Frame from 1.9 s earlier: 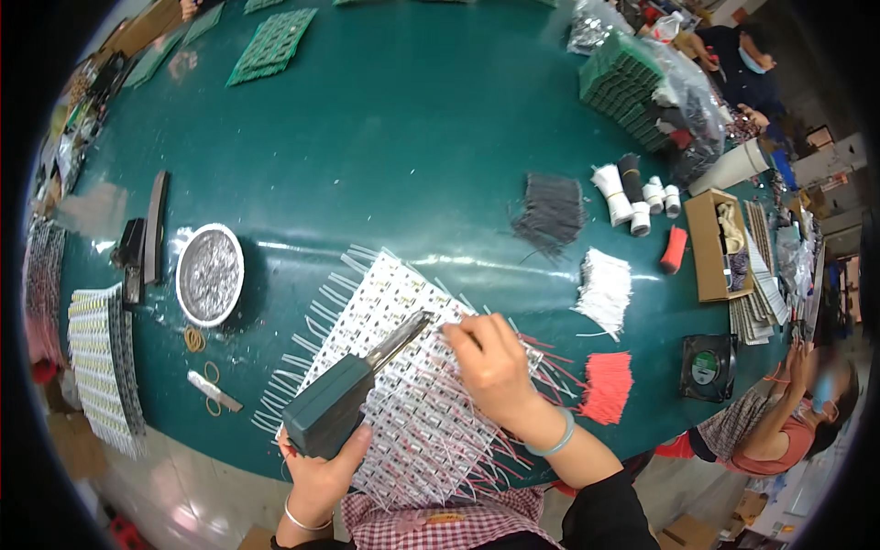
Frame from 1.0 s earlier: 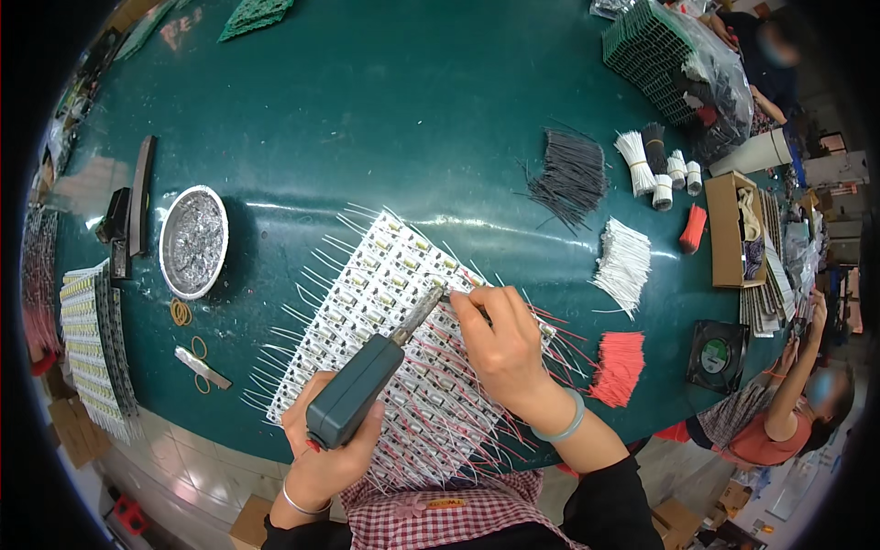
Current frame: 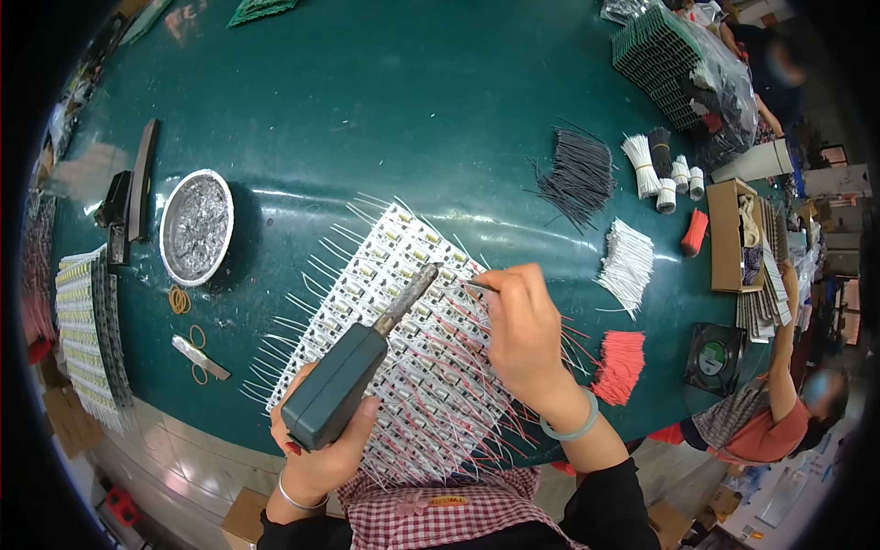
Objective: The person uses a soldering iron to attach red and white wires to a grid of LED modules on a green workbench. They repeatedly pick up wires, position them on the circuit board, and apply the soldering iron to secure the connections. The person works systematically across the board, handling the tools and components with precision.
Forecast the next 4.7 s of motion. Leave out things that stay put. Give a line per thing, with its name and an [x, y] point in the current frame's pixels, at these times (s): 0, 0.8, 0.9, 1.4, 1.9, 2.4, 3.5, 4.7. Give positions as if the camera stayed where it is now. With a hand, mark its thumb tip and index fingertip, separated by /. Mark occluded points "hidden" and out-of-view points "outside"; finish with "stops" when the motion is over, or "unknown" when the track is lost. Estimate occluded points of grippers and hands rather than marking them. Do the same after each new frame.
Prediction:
dark green soldering gun: [352, 362] [343, 366] [347, 366] [368, 366] [380, 361] [371, 363] [355, 361] [379, 364]
small bunch of black wires: [484, 286] [491, 280] [491, 281] [475, 276] [473, 277] [472, 276] [476, 285] [464, 298]
left hand: [370, 403]/[350, 372] [360, 406]/[340, 375] [362, 407]/[343, 378] [378, 405]/[363, 379] [385, 400]/[375, 379] [382, 399]/[367, 378] [370, 401]/[349, 373] [380, 398]/[366, 383]

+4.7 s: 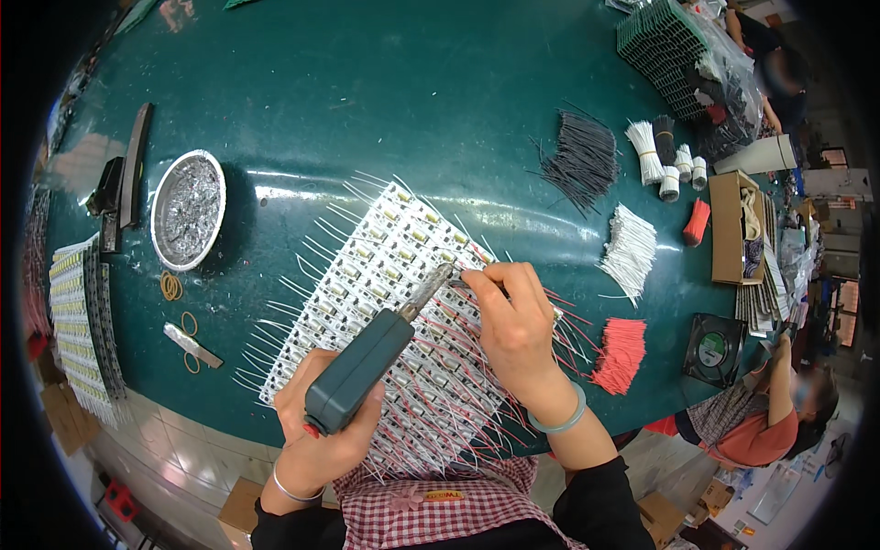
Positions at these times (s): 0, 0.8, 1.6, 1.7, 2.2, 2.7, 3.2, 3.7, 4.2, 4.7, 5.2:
dark green soldering gun: [375, 349] [343, 355] [355, 370] [356, 370] [364, 371] [347, 376] [334, 385] [350, 388] [342, 391] [328, 397] [328, 403]
small bunch of black wires: [465, 282] [464, 289] [452, 295] [452, 295] [452, 296] [453, 298] [442, 312] [438, 312] [439, 313] [441, 315] [424, 325]
left hand: [377, 385]/[362, 370] [359, 398]/[339, 370] [361, 407]/[346, 386] [361, 408]/[346, 386] [365, 406]/[351, 390] [354, 417]/[341, 391] [348, 422]/[331, 396] [353, 423]/[339, 403] [350, 425]/[337, 407] [343, 434]/[326, 408] [340, 436]/[324, 414]
right hand: [482, 296]/[473, 272] [485, 310]/[473, 283] [467, 313]/[461, 292] [467, 314]/[462, 292] unknown

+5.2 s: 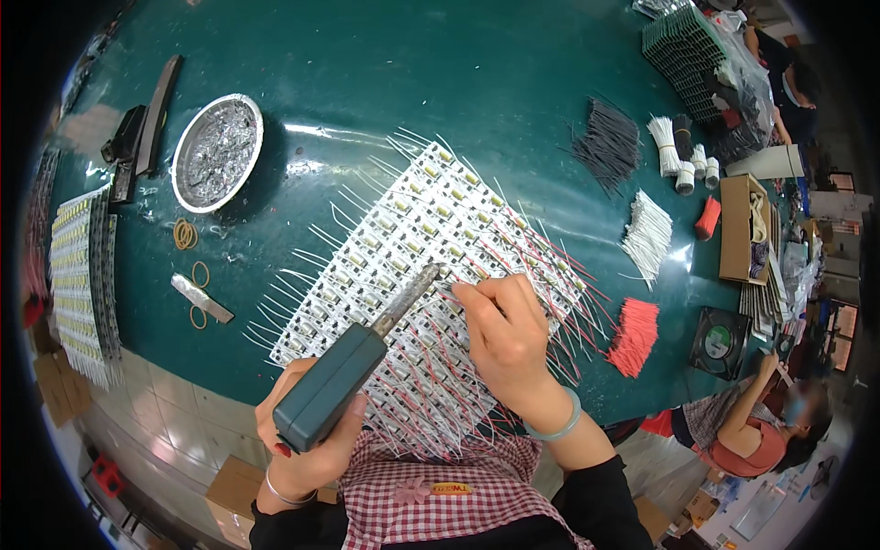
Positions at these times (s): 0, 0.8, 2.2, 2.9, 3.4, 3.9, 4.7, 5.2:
dark green soldering gun: [346, 363] [362, 366] [356, 366] [362, 364] [195, 370] [235, 347] [334, 381] [346, 381]
left hand: [356, 400]/[342, 375] [361, 400]/[349, 380] [358, 401]/[346, 381] [362, 399]/[350, 381] [226, 403]/[187, 377] [268, 386]/[232, 349] [345, 415]/[328, 390] [351, 412]/[336, 395]
right hand: [473, 309]/[462, 287] [469, 309]/[462, 288] [470, 309]/[462, 290] [469, 306]/[463, 289] [472, 307]/[465, 289] [472, 308]/[464, 290] [460, 326]/[451, 307] [458, 325]/[451, 305]

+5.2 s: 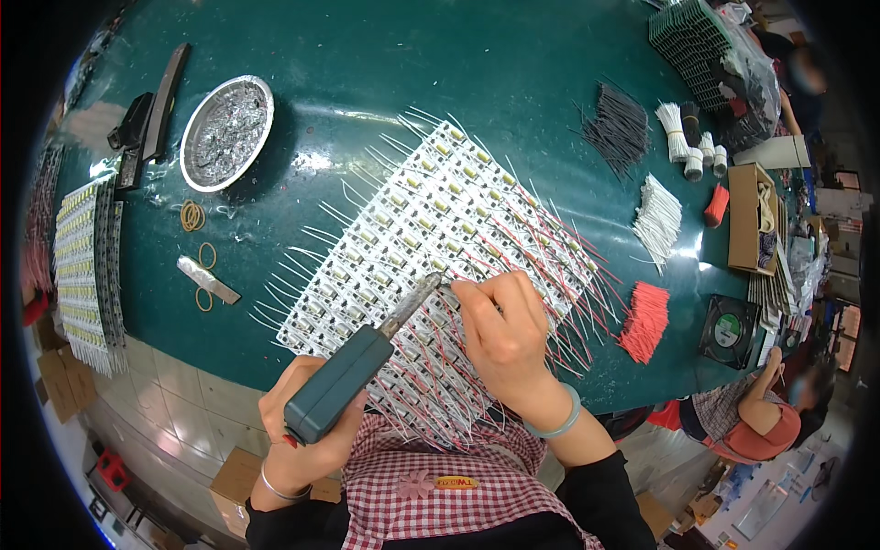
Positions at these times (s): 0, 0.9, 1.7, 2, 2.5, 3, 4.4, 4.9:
dark green soldering gun: [355, 363] [347, 363] [333, 365] [326, 365] [316, 368] [313, 373] [352, 377] [336, 387]
left hand: [359, 395]/[344, 377] [352, 395]/[340, 376] [344, 399]/[333, 379] [342, 400]/[328, 374] [333, 402]/[316, 375] [329, 406]/[311, 380] [351, 412]/[340, 389] [343, 413]/[332, 396]
right hand: [470, 305]/[463, 284] [470, 305]/[463, 287] [471, 307]/[462, 285] [471, 305]/[462, 285] [456, 319]/[441, 294] [456, 320]/[438, 299] stops

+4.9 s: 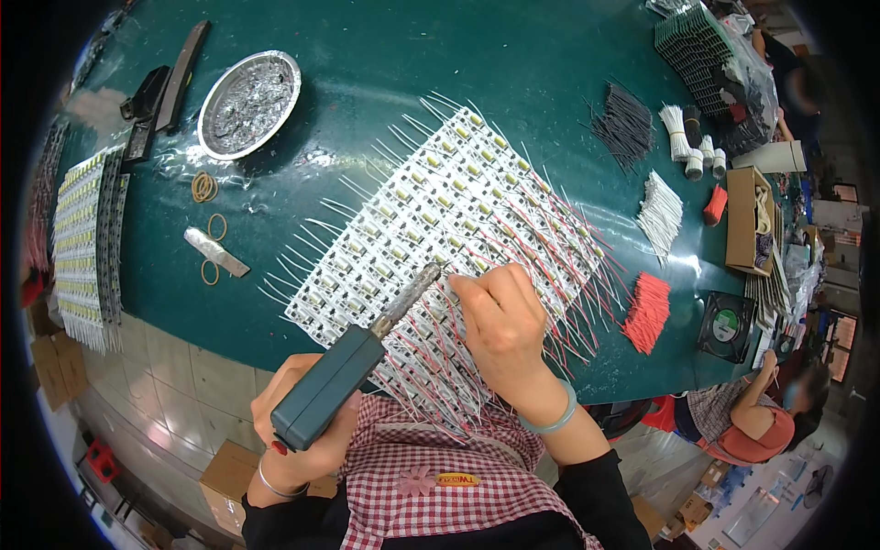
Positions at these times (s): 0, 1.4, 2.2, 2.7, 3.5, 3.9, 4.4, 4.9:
dark green soldering gun: [345, 364] [339, 376] [350, 373] [331, 377] [332, 387] [340, 385] [323, 387] [184, 320]
left hand: [351, 393]/[341, 374] [343, 406]/[334, 386] [349, 406]/[339, 389] [338, 408]/[329, 388] [334, 416]/[325, 399] [338, 415]/[329, 399] [330, 416]/[321, 396] [211, 333]/[191, 317]
right hand: [467, 297]/[459, 279] [453, 311]/[444, 300] [451, 309]/[445, 299] [451, 308]/[446, 298] [439, 321]/[435, 311] [438, 319]/[434, 310] [434, 318]/[432, 309] [413, 341]/[411, 318]

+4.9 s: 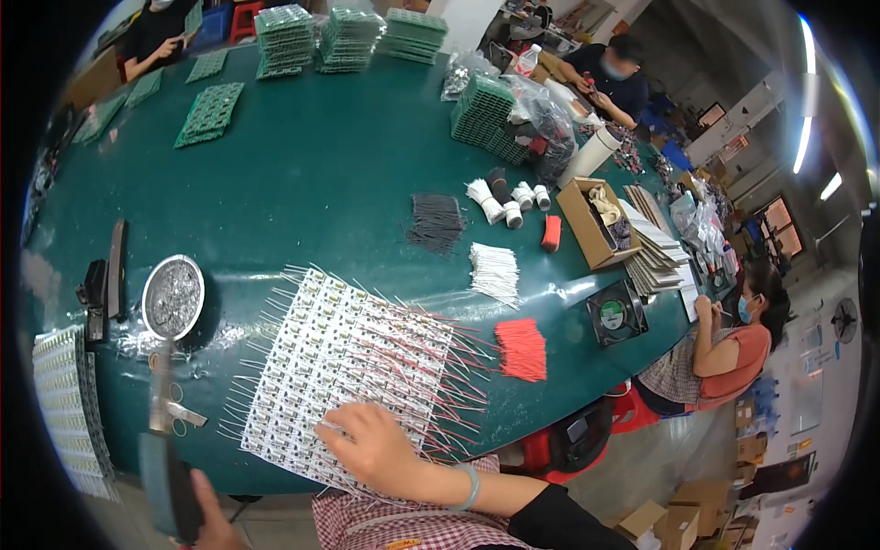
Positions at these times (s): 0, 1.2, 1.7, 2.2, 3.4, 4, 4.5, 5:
dark green soldering gun: [165, 461] [115, 375] [66, 389] hidden [130, 470] [130, 487] [205, 496] [274, 514]
single black wire: hidden hidden hidden hidden [413, 231] [385, 283] [353, 362] [335, 434]
left hand: [187, 469]/[169, 459] [134, 394]/[125, 386] unknown
right hand: [333, 447]/[321, 428] [382, 453]/[377, 442] [475, 329]/[479, 326] [430, 252]/[427, 248] [430, 241]/[426, 235] [413, 285]/[406, 277] [377, 359]/[359, 355] [356, 444]/[339, 434]

